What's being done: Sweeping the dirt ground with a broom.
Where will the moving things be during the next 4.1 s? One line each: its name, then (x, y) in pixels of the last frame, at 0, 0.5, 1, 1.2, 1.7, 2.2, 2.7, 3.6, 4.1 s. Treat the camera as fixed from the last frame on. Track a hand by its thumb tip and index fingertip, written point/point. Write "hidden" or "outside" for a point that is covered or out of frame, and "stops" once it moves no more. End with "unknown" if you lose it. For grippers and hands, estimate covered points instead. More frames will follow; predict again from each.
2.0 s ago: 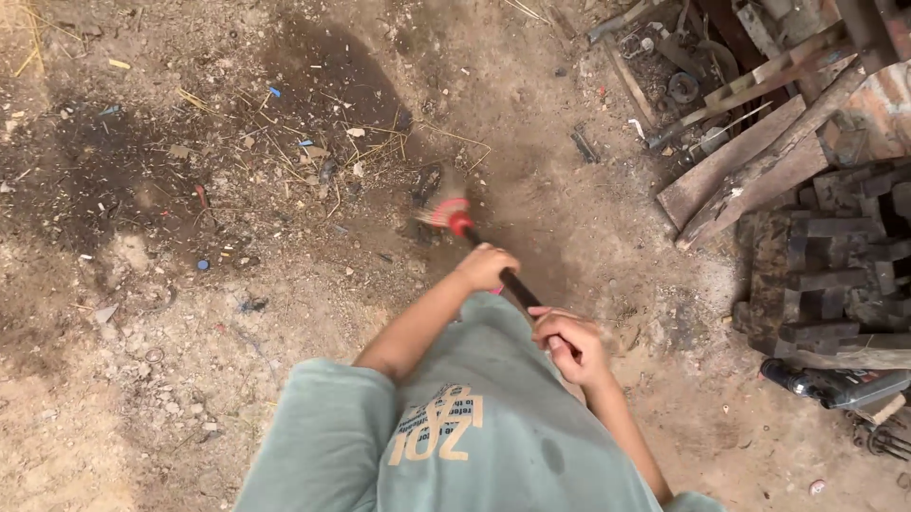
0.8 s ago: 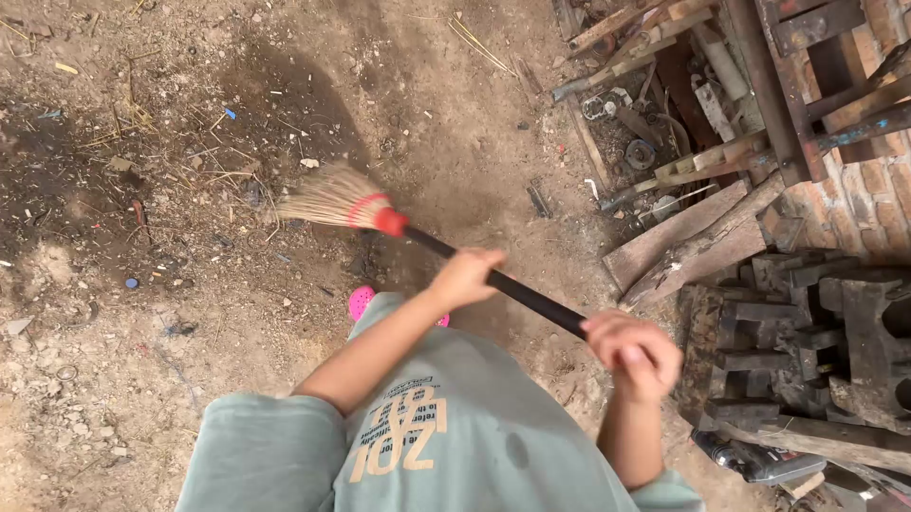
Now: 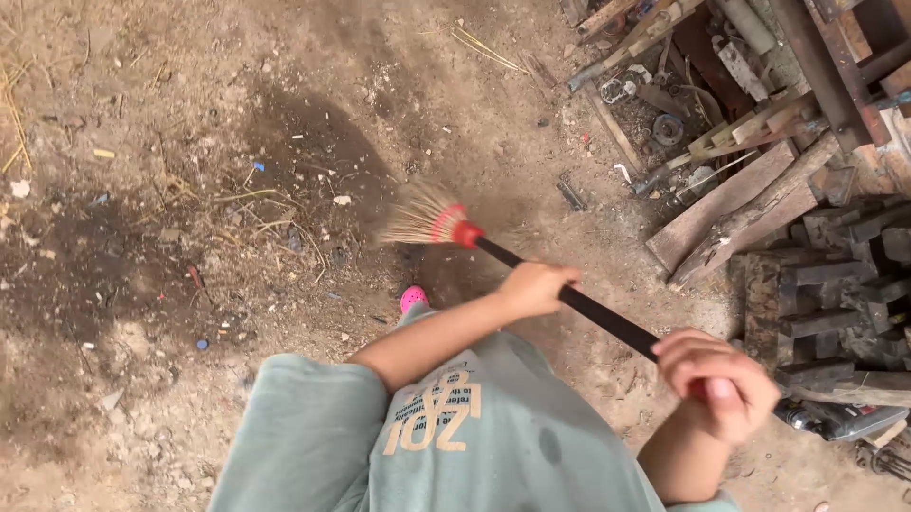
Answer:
straw broom with black handle and red collar: (495, 250) (390, 176) (549, 117) (439, 120) (573, 42) outside outside outside outside
left hand: (557, 292)/(564, 285) (450, 228)/(454, 224) (579, 163)/(584, 156) (490, 163)/(496, 157) (603, 97)/(607, 95) (538, 46)/(541, 36) (460, 37)/(466, 31) outside outside
right hand: (697, 369)/(672, 362) (509, 266)/(499, 265) (618, 158)/(609, 160) (575, 149)/(566, 151) (649, 56)/(637, 59) outside outside outside outside

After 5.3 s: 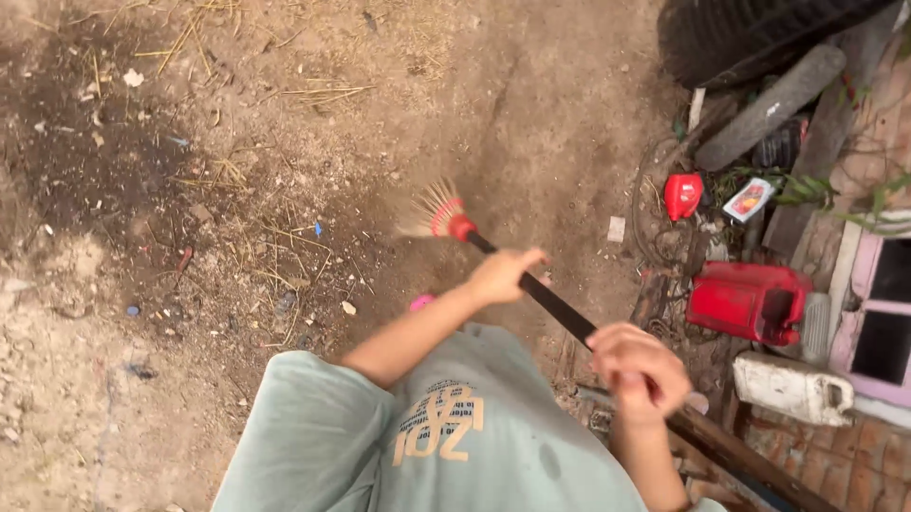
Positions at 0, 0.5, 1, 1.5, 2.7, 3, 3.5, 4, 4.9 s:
straw broom with black handle and red collar: (483, 245) (439, 157) (422, 368) (348, 227) (301, 441) (264, 338) (301, 308) (301, 332) (254, 257)
left hand: (539, 278)/(538, 261) (493, 189)/(481, 182) (459, 319)/(446, 303) (418, 194)/(407, 191) (366, 354)/(346, 344) (335, 279)/(325, 277) (370, 268)/(366, 266) (364, 269)/(364, 269) (344, 216)/(340, 213)
right hand: (613, 359)/(601, 360) (563, 244)/(563, 238) (473, 286)/(481, 286) (483, 289)/(492, 268) (344, 407)/(363, 389) (347, 388)/(353, 372) (374, 378)/(371, 363) (353, 338)/(372, 328) (332, 322)/(341, 311)

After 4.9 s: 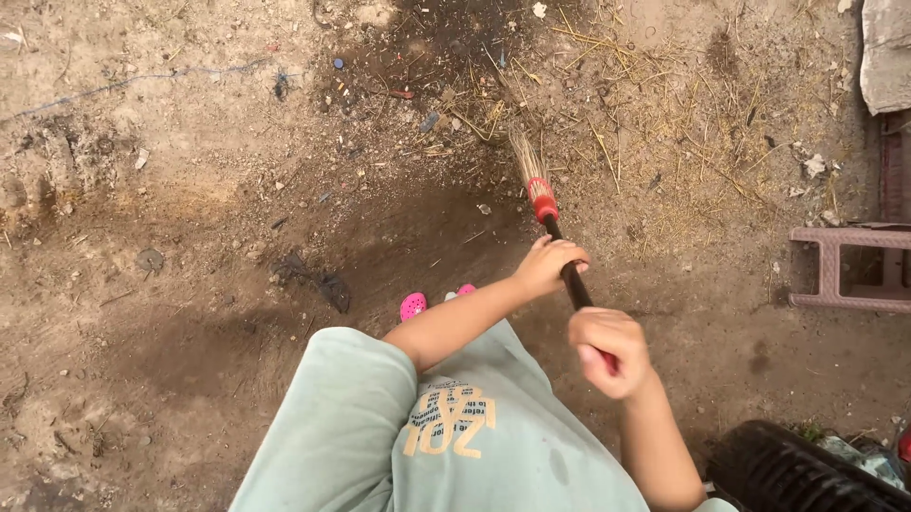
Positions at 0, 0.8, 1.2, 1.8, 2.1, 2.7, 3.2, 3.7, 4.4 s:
straw broom with black handle and red collar: (552, 229) (489, 166) (243, 234) (295, 124) (184, 196) (308, 115) (424, 121) (591, 1) (532, 25)
left hand: (585, 274)/(584, 268) (546, 193)/(540, 192) (351, 240)/(349, 221) (393, 180)/(387, 172) (304, 216)/(308, 198) (411, 193)/(408, 176) (463, 170)/(467, 161) (631, 89)/(625, 78) (556, 86)/(556, 82)
right hand: (588, 352)/(597, 355) (540, 267)/(556, 263) (390, 218)/(394, 226) (315, 217)/(326, 222) (282, 189)/(298, 207) (362, 206)/(387, 220) (452, 165)/(459, 168) (649, 81)/(651, 88) (566, 60)/(586, 66)

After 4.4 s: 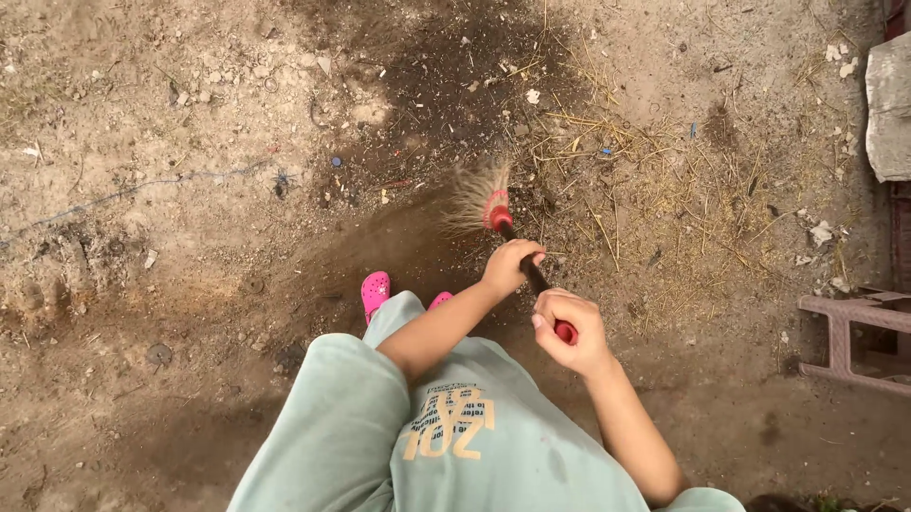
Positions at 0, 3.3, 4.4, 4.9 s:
straw broom with black handle and red collar: (508, 233) (282, 22) outside outside
left hand: (538, 260)/(539, 256) (393, 13)/(384, 11) outside (362, 12)/(355, 24)
right hand: (534, 321)/(553, 332) outside outside outside

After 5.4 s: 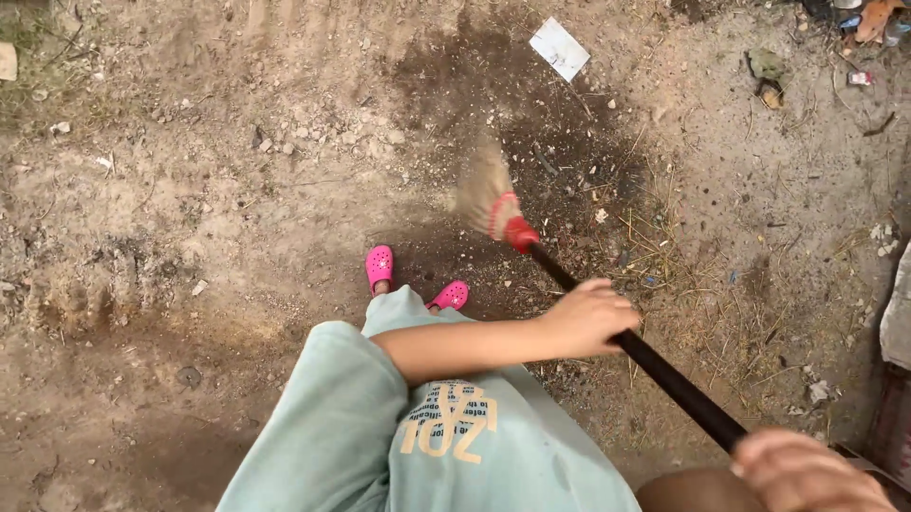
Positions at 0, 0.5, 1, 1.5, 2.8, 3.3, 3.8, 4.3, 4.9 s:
straw broom with black handle and red collar: (554, 270) (615, 266) (482, 285) (625, 236) (583, 56) (741, 72) (703, 38) outside outside
left hand: (624, 349)/(617, 332) (631, 312)/(614, 304) (532, 317)/(535, 298) (639, 278)/(643, 268) (611, 163)/(628, 150) (729, 146)/(724, 145) (696, 132)/(704, 126) (761, 23)/(783, 8) outside

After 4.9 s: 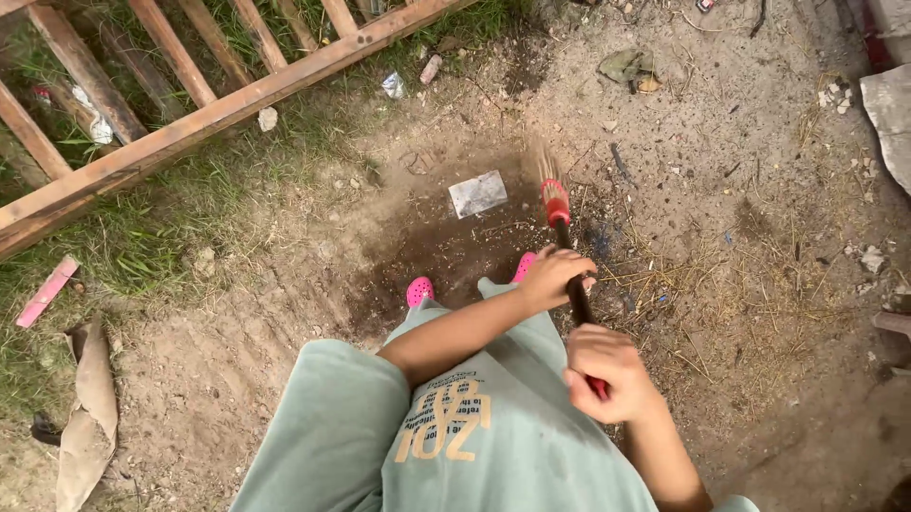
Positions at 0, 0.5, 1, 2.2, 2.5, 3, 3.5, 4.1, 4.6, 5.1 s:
straw broom with black handle and red collar: (562, 235) (447, 211) (526, 226) (710, 106) (512, 81) (591, 2) outside (588, 97) (552, 17) outside
left hand: (591, 284)/(589, 274) (483, 239)/(487, 231) (565, 254)/(568, 242) (731, 165)/(729, 156) (539, 137)/(546, 121) (624, 90)/(628, 71) (617, 78)/(615, 71) (600, 149)/(604, 132) (578, 90)/(588, 66) (645, 11)/outside
right hand: (570, 372)/(595, 379) (538, 266)/(546, 273) (685, 225)/(687, 241) (901, 197)/(902, 211) (700, 88)/(690, 115) outside/(830, 2) (703, 34)/(711, 52) (685, 114)/(700, 127) outside outside

